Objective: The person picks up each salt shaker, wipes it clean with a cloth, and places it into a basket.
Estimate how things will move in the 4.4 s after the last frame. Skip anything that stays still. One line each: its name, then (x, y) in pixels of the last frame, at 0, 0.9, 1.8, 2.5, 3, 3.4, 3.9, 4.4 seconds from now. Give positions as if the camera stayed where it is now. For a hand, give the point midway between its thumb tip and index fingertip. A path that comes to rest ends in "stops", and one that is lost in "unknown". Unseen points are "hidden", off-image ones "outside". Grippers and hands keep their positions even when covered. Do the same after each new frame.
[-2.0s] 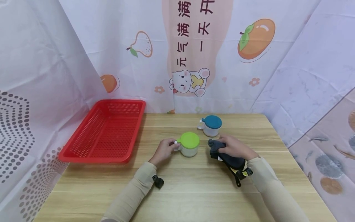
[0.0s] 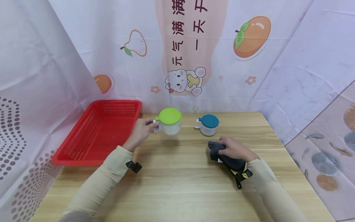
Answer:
green-lidded salt shaker: (170, 121) (152, 108) (131, 99) (118, 104) (113, 108) (112, 110) (109, 115) (108, 116)
dark gray and yellow cloth: (229, 160) (230, 161) (231, 160) (232, 159) (234, 160) stops
left hand: (157, 123) (138, 111) (117, 103) (105, 108) (101, 111) (100, 114) (97, 117) (100, 121)
right hand: (216, 153) (217, 154) (219, 151) (221, 151) (223, 152) (224, 149) (226, 150) (226, 152)

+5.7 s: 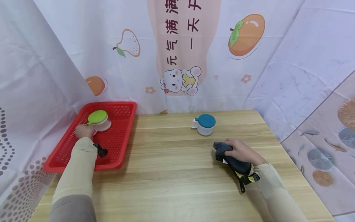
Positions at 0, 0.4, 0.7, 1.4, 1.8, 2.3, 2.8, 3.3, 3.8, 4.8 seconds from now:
left hand: (88, 127) (88, 127) (86, 125) (94, 110) (102, 104) (116, 98) (126, 95) (140, 96) (156, 100) (180, 116)

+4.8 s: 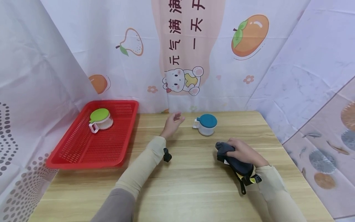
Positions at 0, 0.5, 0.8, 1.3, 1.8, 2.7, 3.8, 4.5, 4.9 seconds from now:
blue-lidded salt shaker: (207, 125) (207, 125) (207, 125) (207, 125) (208, 125) (210, 128) (198, 124) (190, 131) (185, 139)
dark gray and yellow cloth: (236, 162) (235, 163) (235, 163) (235, 162) (236, 162) (235, 158) (228, 154) (223, 155) (220, 158)
left hand: (182, 115) (189, 119) (192, 120) (196, 122) (198, 123) (200, 126) (187, 123) (178, 130) (172, 139)
right hand: (224, 153) (225, 155) (225, 155) (224, 153) (224, 153) (224, 146) (220, 144) (214, 145) (211, 148)

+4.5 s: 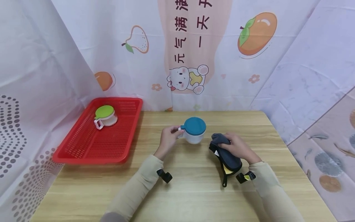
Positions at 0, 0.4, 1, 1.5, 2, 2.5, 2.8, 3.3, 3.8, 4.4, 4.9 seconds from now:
blue-lidded salt shaker: (194, 130) (189, 138) (186, 142) (186, 142) (185, 142) (185, 141) (185, 142) (185, 141) stops
dark gray and yellow cloth: (227, 155) (224, 157) (223, 157) (224, 157) (223, 157) (223, 157) (223, 157) (220, 157) (210, 158) (194, 161) (189, 161)
left hand: (182, 129) (176, 137) (174, 142) (174, 142) (173, 142) (173, 142) (173, 143) (176, 144) (180, 148) stops
right hand: (218, 145) (215, 148) (214, 149) (214, 148) (214, 148) (214, 148) (215, 148) (214, 147) (208, 149) (197, 151) (193, 150)

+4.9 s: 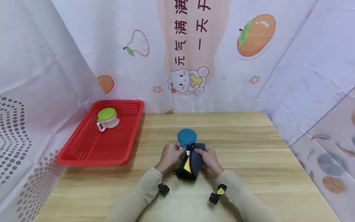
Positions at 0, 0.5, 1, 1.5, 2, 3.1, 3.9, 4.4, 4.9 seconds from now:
dark gray and yellow cloth: (190, 162) (199, 159) (200, 157) (193, 161) (186, 164) (186, 165) (198, 161) (203, 158) (205, 156)
left hand: (182, 151) (181, 152) (180, 153) (180, 153) (181, 152) (180, 152) (180, 154) (177, 154) (175, 154)
right hand: (194, 151) (201, 147) (201, 146) (197, 151) (190, 155) (190, 154) (199, 148) (200, 146) (200, 144)

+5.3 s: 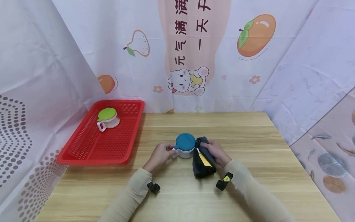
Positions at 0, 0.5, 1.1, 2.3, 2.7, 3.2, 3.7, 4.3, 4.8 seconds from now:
dark gray and yellow cloth: (204, 158) (198, 164) (192, 168) (206, 160) (207, 156) (205, 153) (206, 153) (205, 159) (205, 165)
right hand: (200, 147) (198, 152) (194, 156) (198, 147) (196, 144) (195, 143) (196, 143) (197, 146) (200, 153)

